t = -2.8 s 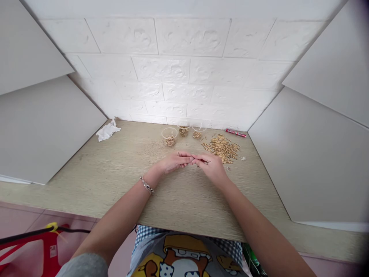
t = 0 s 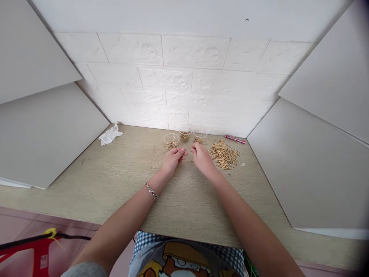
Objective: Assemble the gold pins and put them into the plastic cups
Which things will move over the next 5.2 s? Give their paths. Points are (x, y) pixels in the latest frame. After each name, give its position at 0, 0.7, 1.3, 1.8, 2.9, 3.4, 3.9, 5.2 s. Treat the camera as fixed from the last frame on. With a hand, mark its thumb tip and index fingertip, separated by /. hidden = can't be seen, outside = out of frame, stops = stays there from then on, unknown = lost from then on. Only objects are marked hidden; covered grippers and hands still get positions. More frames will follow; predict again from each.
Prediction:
gold pin: (187, 152) (190, 158) (193, 159) (193, 160) (194, 161) (194, 161) (193, 161) (190, 157)
left hand: (186, 149)/(186, 152) (193, 159)/(193, 160) (194, 158)/(192, 160) (195, 159)/(192, 161) (195, 160)/(193, 163) (196, 160)/(194, 163) (196, 161)/(194, 163) (193, 159)/(191, 156)
right hand: (192, 150)/(189, 151) (192, 161)/(190, 157) (212, 149)/(216, 144) (221, 148)/(227, 144) (219, 149)/(225, 144) (217, 150)/(224, 145) (220, 150)/(226, 145) (191, 158)/(190, 157)

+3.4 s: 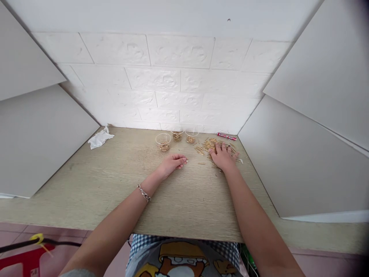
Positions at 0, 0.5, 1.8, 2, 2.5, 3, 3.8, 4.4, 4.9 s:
left hand: (188, 160)/(187, 162) (188, 160)/(187, 163) (186, 158)/(184, 155) (185, 157)/(185, 156) (183, 154)/(184, 155) (185, 157)/(187, 152) (185, 156)/(186, 155) stops
right hand: (210, 148)/(217, 143) (213, 148)/(219, 143) (184, 157)/(183, 157) (185, 157)/(183, 158) (190, 152)/(189, 160) (186, 157)/(184, 158) stops

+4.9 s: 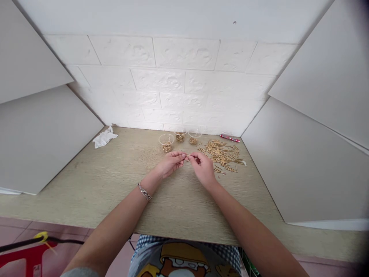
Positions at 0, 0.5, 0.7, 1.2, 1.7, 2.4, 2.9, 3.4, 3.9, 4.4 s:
gold pin: (187, 155) (187, 156) (187, 156) (188, 157) (186, 154) (188, 157) (180, 150) (168, 141) (171, 145) (188, 157)
gold pin: (189, 156) (190, 156) (189, 158) (189, 158) (189, 161) (190, 159) (179, 161) (170, 163) (173, 157) (191, 159)
left hand: (186, 157)/(187, 156) (187, 156)/(187, 158) (188, 157)/(187, 160) (188, 157)/(188, 161) (185, 154)/(186, 154) (186, 159)/(189, 159) (179, 150)/(179, 152) (168, 143)/(168, 145) (173, 145)/(173, 147) (186, 155)/(187, 159)
right hand: (191, 157)/(188, 157) (191, 157)/(188, 158) (191, 159)/(188, 160) (191, 159)/(188, 161) (195, 153)/(190, 163) (191, 157)/(190, 163) (189, 159)/(186, 161) (173, 164)/(170, 164) (174, 161)/(171, 162) (193, 155)/(191, 162)

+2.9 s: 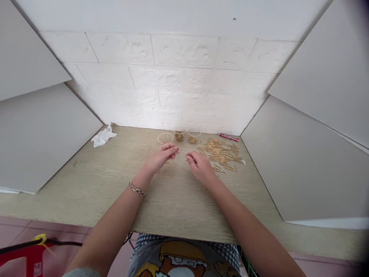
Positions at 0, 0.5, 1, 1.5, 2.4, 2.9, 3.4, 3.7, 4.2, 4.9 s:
gold pin: (179, 149) (168, 140) (170, 144) (187, 156) (188, 155) (183, 151) (182, 152) (186, 157) (183, 155) (185, 157)
gold pin: (178, 160) (169, 162) (172, 156) (190, 158) (189, 158) (187, 160) stops
left hand: (178, 148)/(178, 151) (167, 142)/(167, 144) (172, 144)/(172, 146) (185, 154)/(186, 158) (189, 157)/(189, 161) (185, 153)/(185, 158) (184, 153)/(183, 158) (189, 159)/(187, 164) (185, 154)/(183, 160) (187, 157)/(186, 162)
right hand: (188, 157)/(186, 160) (172, 163)/(170, 163) (173, 160)/(170, 161) (192, 154)/(190, 161) (191, 154)/(189, 154) (196, 153)/(192, 152) (191, 157)/(187, 154) (188, 157)/(186, 157) (190, 157)/(190, 158) (188, 159)/(186, 160)

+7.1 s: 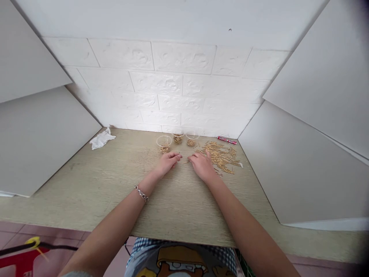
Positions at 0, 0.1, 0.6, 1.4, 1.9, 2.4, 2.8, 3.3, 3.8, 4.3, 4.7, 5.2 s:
left hand: (182, 156)/(181, 159) (181, 155)/(181, 157) (180, 154)/(181, 156) (186, 158)/(188, 161) (183, 156)/(183, 160) (184, 157)/(183, 161) (186, 159)/(186, 163) (186, 159)/(187, 161) (185, 158)/(186, 161) (184, 158)/(185, 162) stops
right hand: (191, 160)/(188, 161) (189, 161)/(187, 162) (187, 161)/(186, 164) (185, 159)/(184, 161) (183, 163)/(183, 154) (187, 161)/(183, 160) (187, 159)/(185, 160) (183, 163)/(183, 156) stops

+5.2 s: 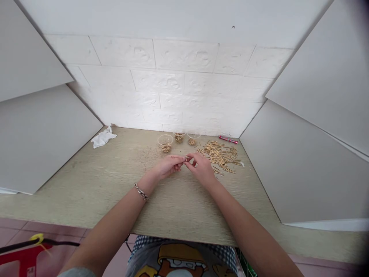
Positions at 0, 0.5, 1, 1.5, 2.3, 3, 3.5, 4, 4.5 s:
gold pin: (186, 158) (186, 159) (186, 159) (186, 160) (181, 164) (175, 158) (175, 159) (174, 154) (174, 154)
gold pin: (187, 159) (187, 159) (187, 160) (187, 162) (184, 165) (185, 169) (185, 169) (180, 167) (178, 168)
left hand: (187, 159)/(188, 163) (187, 159)/(187, 164) (187, 160)/(182, 168) (187, 161)/(185, 167) (182, 167)/(178, 172) (176, 160)/(174, 165) (175, 160)/(173, 166) (175, 155)/(174, 160) (177, 150)/(176, 155)
right hand: (186, 162)/(185, 157) (187, 162)/(186, 157) (186, 162)/(185, 158) (185, 163)/(185, 160) (182, 169)/(183, 165) (187, 168)/(185, 166) (187, 163)/(183, 164) (179, 169)/(179, 170) (179, 168)/(178, 170)

